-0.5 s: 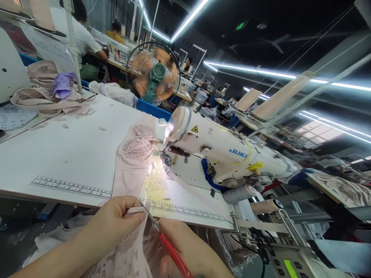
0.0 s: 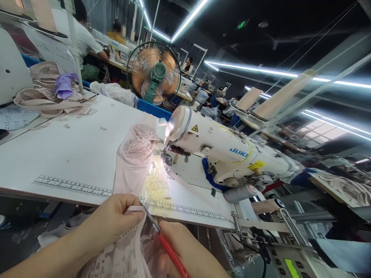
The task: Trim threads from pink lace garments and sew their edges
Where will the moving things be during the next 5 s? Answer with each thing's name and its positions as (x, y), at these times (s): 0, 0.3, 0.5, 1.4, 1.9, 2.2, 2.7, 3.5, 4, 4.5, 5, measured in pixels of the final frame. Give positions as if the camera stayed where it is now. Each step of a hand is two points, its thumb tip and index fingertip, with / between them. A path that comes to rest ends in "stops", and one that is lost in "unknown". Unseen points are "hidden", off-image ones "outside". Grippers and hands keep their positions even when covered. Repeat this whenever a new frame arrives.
scissors with red and yellow handles: (161, 233) (161, 233) (161, 233) (163, 241) (164, 235) (154, 226) (149, 233) (166, 237) (166, 239) (164, 240) (162, 244)
pink lace bra: (129, 253) (127, 254) (126, 254) (140, 263) (133, 264) (128, 271) (127, 263) (133, 262) (137, 263) (138, 265) (135, 268)
left hand: (148, 214)/(134, 221) (147, 215)/(134, 221) (146, 216)/(131, 224) (145, 225)/(141, 229) (137, 220)/(132, 223) (131, 225)/(128, 229) (134, 221)/(132, 227) (134, 224)/(135, 224) (138, 221)/(134, 218) (145, 230)/(142, 222) (141, 231)/(140, 226)

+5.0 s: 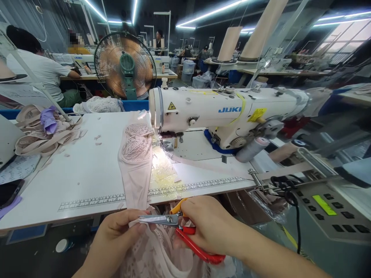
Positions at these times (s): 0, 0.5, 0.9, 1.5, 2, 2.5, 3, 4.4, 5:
scissors with red and yellow handles: (180, 225) (182, 224) (184, 222) (183, 225) (183, 223) (179, 217) (157, 219) (177, 223) (180, 223)
pink lace bra: (153, 253) (154, 254) (155, 253) (156, 254) (156, 254) (156, 254) (145, 255) (150, 249) (153, 250)
left hand: (150, 223)/(150, 218) (149, 223)/(152, 225) (148, 223)/(151, 224) (148, 224)/(154, 227) (149, 224)/(154, 230) (145, 222)/(147, 225) (140, 219)/(143, 223) (142, 217)/(142, 213) (143, 218)/(144, 218)
right hand: (177, 234)/(186, 226) (180, 230)/(191, 228) (184, 232)/(192, 226) (183, 233)/(188, 226) (184, 230)/(196, 230) (167, 238)/(187, 219) (139, 230)/(152, 221) (173, 236)/(186, 227) (183, 230)/(196, 227)

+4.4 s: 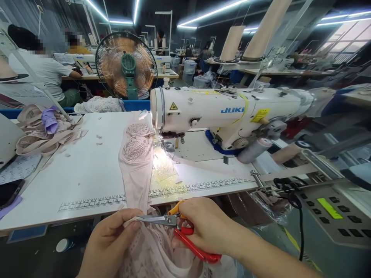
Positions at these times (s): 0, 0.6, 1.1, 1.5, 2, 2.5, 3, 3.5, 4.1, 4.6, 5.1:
scissors with red and yellow handles: (179, 225) (181, 225) (168, 221) (160, 224) (165, 216) (168, 217) (166, 209) (181, 216) (181, 219) stops
pink lace bra: (151, 252) (154, 254) (152, 257) (146, 260) (147, 265) (141, 259) (145, 255) (153, 245) (153, 246) (153, 247) (156, 246)
left hand: (143, 219)/(143, 214) (144, 220)/(145, 220) (145, 223)/(148, 224) (143, 223)/(143, 220) (135, 226)/(134, 236) (132, 206)/(135, 211) (146, 215)/(146, 227) (147, 213)/(144, 227) (148, 214)/(147, 225) (147, 217)/(146, 229) (148, 216)/(145, 229)
right hand: (174, 239)/(187, 229) (184, 232)/(198, 230) (148, 243)/(163, 222) (146, 231)/(156, 225) (138, 246)/(155, 227) (142, 232)/(158, 221) (145, 222)/(156, 215) (181, 238)/(190, 219) (187, 228)/(190, 221) (187, 228)/(188, 222) (180, 231)/(191, 226)

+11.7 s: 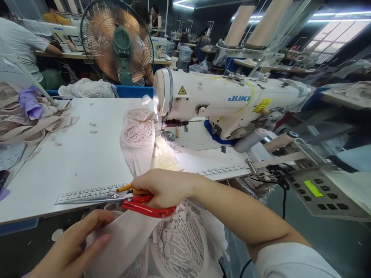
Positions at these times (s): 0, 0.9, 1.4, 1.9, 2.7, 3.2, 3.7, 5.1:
scissors with red and yellow handles: (125, 200) (116, 190) (113, 192) (130, 178) (141, 222) (149, 211) (196, 223) (186, 216)
pink lace bra: (157, 243) (162, 240) (161, 238) (157, 243) (125, 248) (127, 252) (165, 254) (152, 252)
left hand: (111, 230)/(115, 216) (124, 210)/(114, 219) (127, 209)/(120, 208) (120, 207)/(124, 209) (113, 207)/(112, 224) (119, 218)/(121, 232) (148, 243)/(151, 228) unknown
right hand: (143, 206)/(149, 197) (134, 199)/(143, 190) (133, 200)/(140, 192) (135, 207)/(144, 189) (145, 254)/(158, 234) (146, 241)/(158, 225) (179, 240)/(193, 238) (177, 231)/(196, 213)

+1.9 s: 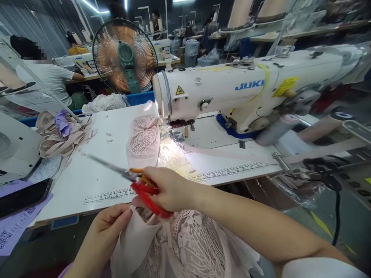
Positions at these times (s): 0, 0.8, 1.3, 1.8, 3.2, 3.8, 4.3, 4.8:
scissors with red and yellow handles: (136, 182) (150, 224) (157, 213) (200, 229) (191, 220) (189, 222) (195, 222) hidden
pink lace bra: (165, 246) (137, 248) (137, 252) (169, 257) (157, 255) (151, 252) (146, 249) (169, 236)
left hand: (131, 209)/(136, 211) (124, 209)/(125, 224) (129, 220)/(133, 233) (153, 245)/(157, 231) unknown
right hand: (141, 209)/(149, 193) (154, 255)/(166, 237) (155, 243)/(166, 228) (183, 245)/(196, 244) (182, 236)/(200, 218) (190, 231)/(197, 231) (189, 237)/(197, 233) unknown

